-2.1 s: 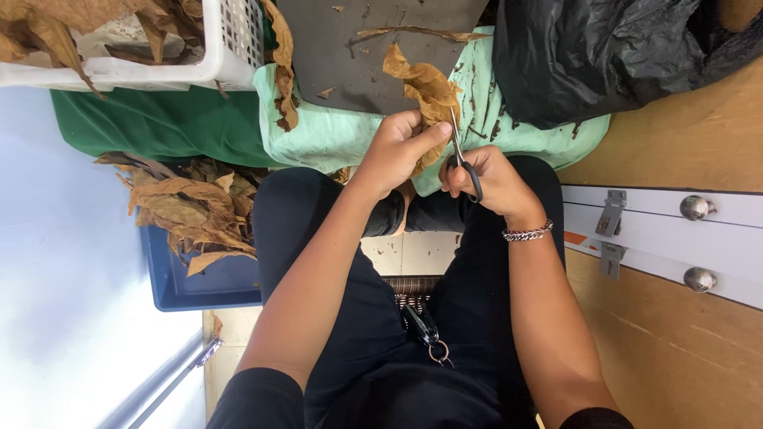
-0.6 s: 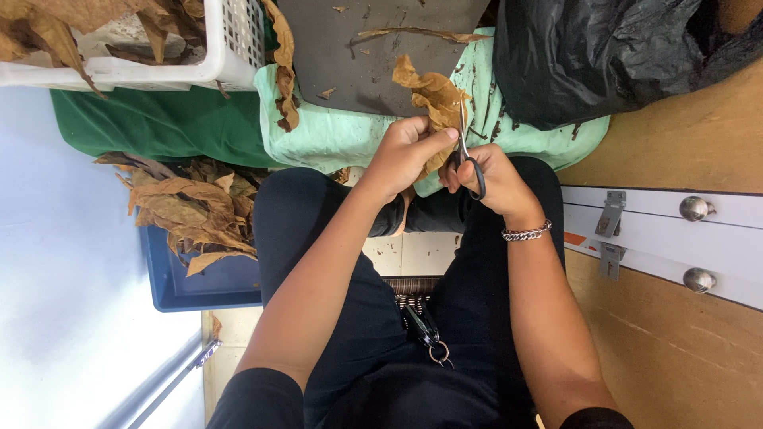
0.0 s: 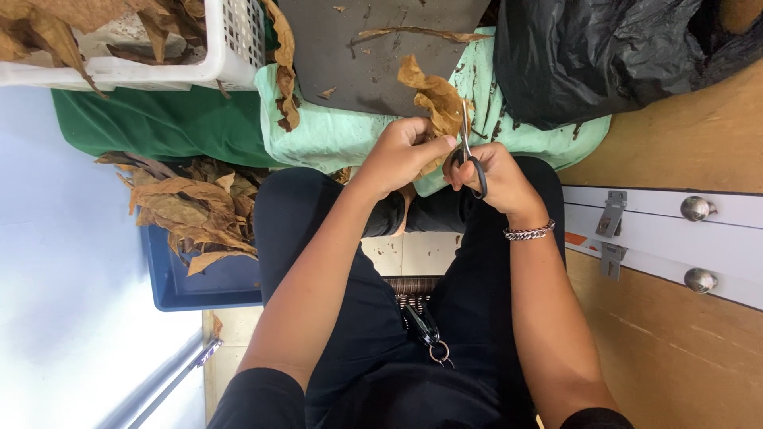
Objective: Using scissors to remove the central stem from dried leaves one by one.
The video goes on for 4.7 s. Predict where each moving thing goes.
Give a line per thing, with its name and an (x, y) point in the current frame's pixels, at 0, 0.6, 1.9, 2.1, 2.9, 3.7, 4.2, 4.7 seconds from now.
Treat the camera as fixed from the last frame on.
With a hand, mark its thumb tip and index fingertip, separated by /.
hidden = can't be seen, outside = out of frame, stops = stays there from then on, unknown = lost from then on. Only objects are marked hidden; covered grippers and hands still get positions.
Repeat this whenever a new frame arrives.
left hand: (449, 139)/(443, 153) (454, 116)/(448, 125) (456, 133)/(452, 141) (448, 117)/(443, 131) (439, 115)/(428, 132) (445, 123)/(437, 138) (452, 115)/(443, 135) (449, 133)/(439, 149)
right hand: (454, 161)/(454, 188) (454, 165)/(459, 193) (459, 150)/(453, 177) (460, 152)/(460, 181) (439, 174)/(450, 197) (446, 169)/(449, 196) stops

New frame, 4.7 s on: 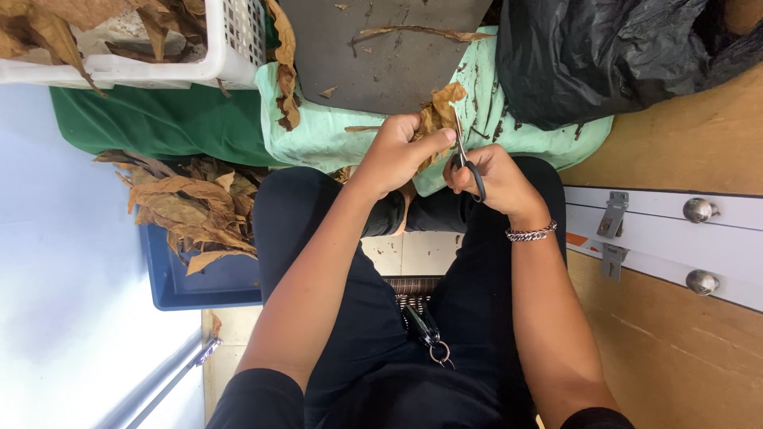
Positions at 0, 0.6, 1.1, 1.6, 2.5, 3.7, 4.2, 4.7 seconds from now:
black-handled scissors: (463, 157) (464, 156) (454, 130) (476, 93) (455, 150) (561, 112) hidden hidden
dried brown leaf: (438, 116) (435, 117) (426, 111) (421, 106) (421, 123) (393, 138) (85, 152) (142, 226)
thin curved leaf stem: hidden hidden hidden hidden hidden (450, 183) outside outside
left hand: (451, 133)/(441, 149) (449, 135)/(444, 146) (442, 124)/(431, 142) (437, 118)/(424, 133) (424, 92)/(426, 91) (392, 98)/(403, 102) (76, 135)/(81, 146) (68, 203)/(97, 208)
right hand: (450, 167)/(456, 193) (447, 172)/(463, 189) (435, 144)/(456, 168) (458, 99)/(463, 140) (434, 162)/(459, 189) (501, 113)/(531, 121) outside unknown

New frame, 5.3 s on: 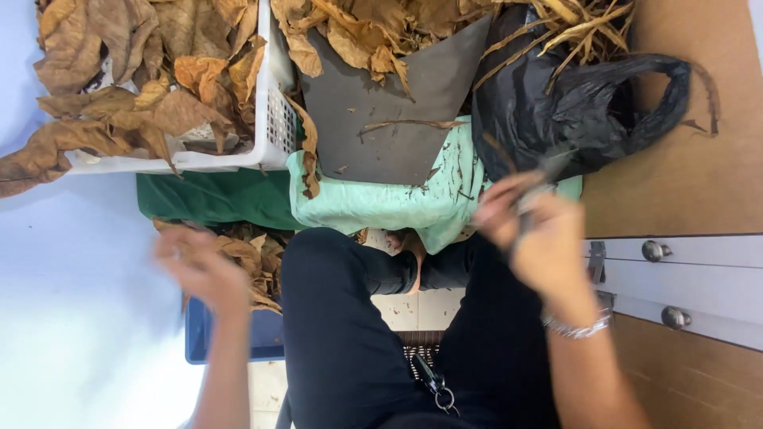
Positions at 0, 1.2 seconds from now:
black-handled scissors: (527, 209) (441, 227)
left hand: (204, 240)/(181, 234) (356, 85)/(352, 84)
right hand: (480, 208)/(483, 215) (423, 243)/(430, 234)

